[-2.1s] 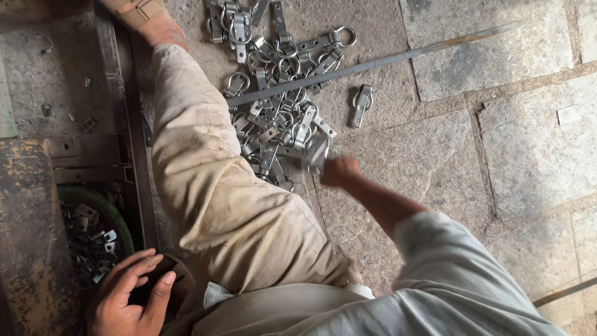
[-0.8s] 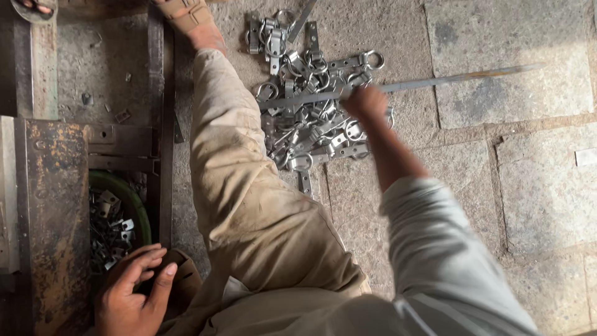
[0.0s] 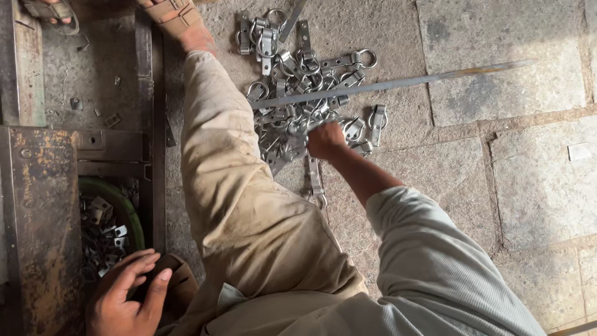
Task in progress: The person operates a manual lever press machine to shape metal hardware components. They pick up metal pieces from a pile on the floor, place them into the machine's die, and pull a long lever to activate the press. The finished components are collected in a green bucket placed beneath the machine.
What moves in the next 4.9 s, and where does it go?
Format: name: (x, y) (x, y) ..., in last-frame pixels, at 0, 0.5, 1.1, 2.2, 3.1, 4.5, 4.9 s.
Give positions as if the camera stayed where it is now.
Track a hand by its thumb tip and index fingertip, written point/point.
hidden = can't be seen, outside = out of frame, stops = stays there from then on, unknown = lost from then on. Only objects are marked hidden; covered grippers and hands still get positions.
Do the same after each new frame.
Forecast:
left hand: (163, 271)/(156, 262) (162, 266)/(156, 256) (155, 267)/(148, 255) (149, 297)/(138, 280) (173, 285)/(171, 257) (151, 283)/(147, 268) (151, 284)/(148, 272)
right hand: (311, 148)/(321, 149) (329, 211)/(343, 206) (328, 129)/(344, 138) (285, 157)/(298, 144) (321, 139)/(318, 143) (299, 118)/(338, 100) (320, 113)/(334, 104)

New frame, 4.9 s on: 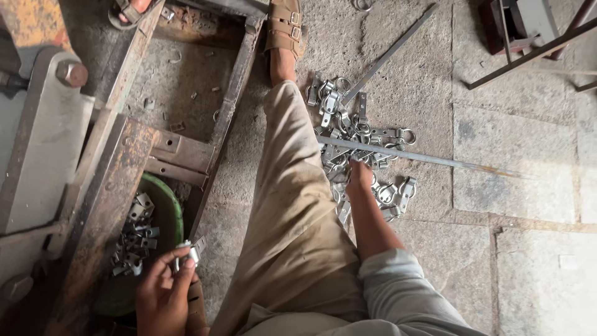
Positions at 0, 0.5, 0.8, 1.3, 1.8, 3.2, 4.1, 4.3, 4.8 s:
bunch of metal ring clamps: (189, 252) (214, 253) (196, 251) (211, 216) (210, 239) (204, 244) (230, 242) (225, 217) (225, 227)
left hand: (191, 264)/(188, 254) (230, 258)/(220, 242) (205, 259)/(203, 251) (160, 259)/(178, 239) (159, 254)/(186, 233) (172, 258)/(186, 240) (190, 248)/(217, 224) (188, 248)/(206, 228) (205, 242)/(213, 231)
right hand: (349, 160)/(360, 156) (260, 182)/(276, 152) (221, 254)/(212, 232) (196, 269)/(171, 240) (334, 172)/(338, 159) (355, 184)/(368, 169) (255, 237)/(240, 194) (229, 264)/(209, 233) (229, 253)/(214, 223)

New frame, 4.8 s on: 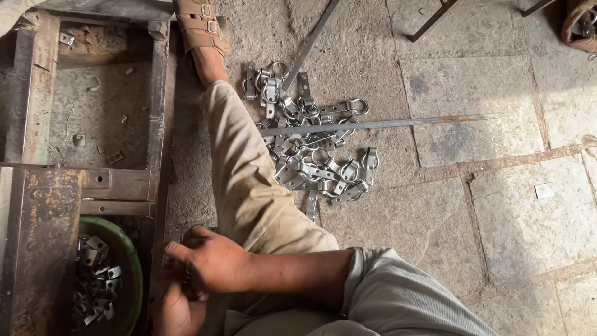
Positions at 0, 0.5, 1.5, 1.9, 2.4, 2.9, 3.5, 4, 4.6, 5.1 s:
bunch of metal ring clamps: (184, 254) (185, 266) (183, 274) (180, 278) (183, 280) (165, 304) (208, 326) (84, 330) outside outside
steel strap clamp with ring: hidden hidden hidden hidden (327, 149) (334, 135) (162, 321) outside outside (158, 247)
left hand: (174, 271)/(180, 258) (152, 284)/(168, 267) (164, 289)/(175, 280) (159, 291)/(166, 284) (163, 290)/(173, 282) (140, 331)/(155, 309) (175, 303)/(193, 282) (66, 335)/(97, 301) outside outside
right hand: (190, 282)/(163, 256) (280, 142)/(283, 135) (331, 137)/(341, 130) (315, 128)/(327, 120) (303, 148)/(318, 137) (318, 141)/(330, 131) (188, 329)/(163, 322) outside outside (145, 270)/(133, 252)

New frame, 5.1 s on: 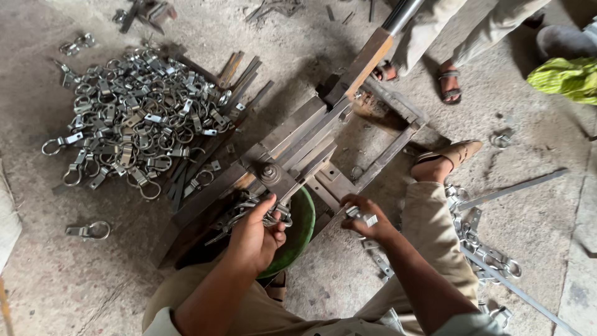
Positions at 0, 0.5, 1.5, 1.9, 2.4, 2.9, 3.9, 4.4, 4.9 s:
bunch of metal ring clamps: (250, 212) (252, 211) (256, 208) (254, 202) (253, 202) (252, 203) (253, 204) (253, 205) (264, 214)
steel strap clamp with ring: (361, 217) (334, 184) (309, 197) (306, 197) (306, 192) (317, 175) (301, 191) (301, 187) (356, 161)
left hand: (270, 199)/(271, 206) (268, 195)/(271, 205) (275, 196)/(282, 212) (270, 184)/(272, 196) (274, 188)/(276, 195) (275, 188)/(279, 197) (278, 190)/(281, 201) (277, 191)/(279, 203) (270, 193)/(294, 208)
right hand: (346, 222)/(343, 209) (331, 210)/(344, 185) (305, 212)/(310, 185) (306, 213)/(308, 186) (306, 208)/(309, 184) (315, 194)/(325, 172) (292, 201)/(301, 179) (292, 199)/(300, 178) (372, 151)/(359, 149)

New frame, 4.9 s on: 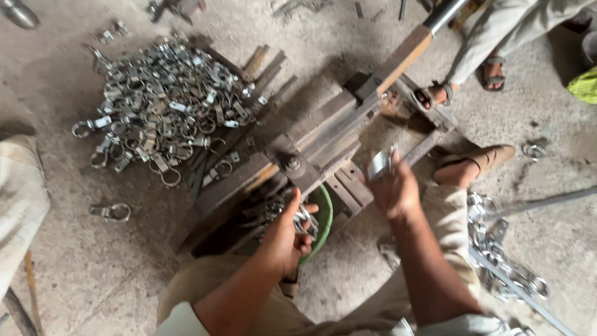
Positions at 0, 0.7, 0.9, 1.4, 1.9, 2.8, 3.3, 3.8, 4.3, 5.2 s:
bunch of metal ring clamps: (285, 213) (310, 236) (308, 233) (303, 236) (298, 235) (296, 243) (291, 248) stops
steel strap clamp with ring: hidden (337, 241) (359, 211) (334, 194) (328, 199) (328, 197) (353, 184) (334, 188) (326, 195) (325, 192)
left hand: (293, 192)/(314, 209) (334, 243)/(334, 255) (323, 235)/(332, 245) (319, 240)/(325, 254) (319, 243)/(322, 257) (319, 247)/(317, 262) (308, 246)/(305, 261) (307, 247)/(302, 261) (308, 248)/(300, 262) (294, 247)/(306, 261)
right hand: (399, 156)/(385, 153) (334, 221)/(326, 216) (355, 206)/(351, 200) (330, 207)/(339, 185) (323, 211)/(331, 189) (324, 212)/(332, 192) (347, 204)/(360, 191) (327, 199)/(333, 182) (316, 204)/(326, 185) (317, 203)/(331, 180)

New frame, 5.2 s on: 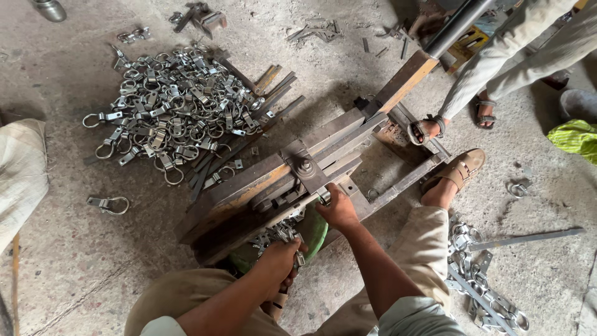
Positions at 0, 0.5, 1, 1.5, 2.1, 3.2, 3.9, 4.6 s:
bunch of metal ring clamps: (289, 240) (291, 238) (303, 243) (302, 249) (288, 242) (293, 243) stops
steel strap clamp with ring: (324, 196) (347, 235) (312, 8) hidden hidden hidden hidden hidden
steel strap clamp with ring: hidden hidden hidden (322, 254) (338, 192) (327, 205) (346, 188) (327, 199)
left hand: (295, 240)/(304, 255) (301, 244)/(308, 256) (320, 252)/(322, 258) (320, 265)/(317, 269) (309, 247)/(303, 267) (316, 254)/(310, 260) (317, 256)/(308, 267) (318, 256)/(303, 268)
right hand: (316, 205)/(329, 186) (345, 219)/(350, 218) (359, 184)/(363, 162) (325, 241)/(314, 249) (335, 216)/(344, 187) (324, 220)/(328, 193) (340, 207)/(355, 190) (318, 206)/(329, 189)

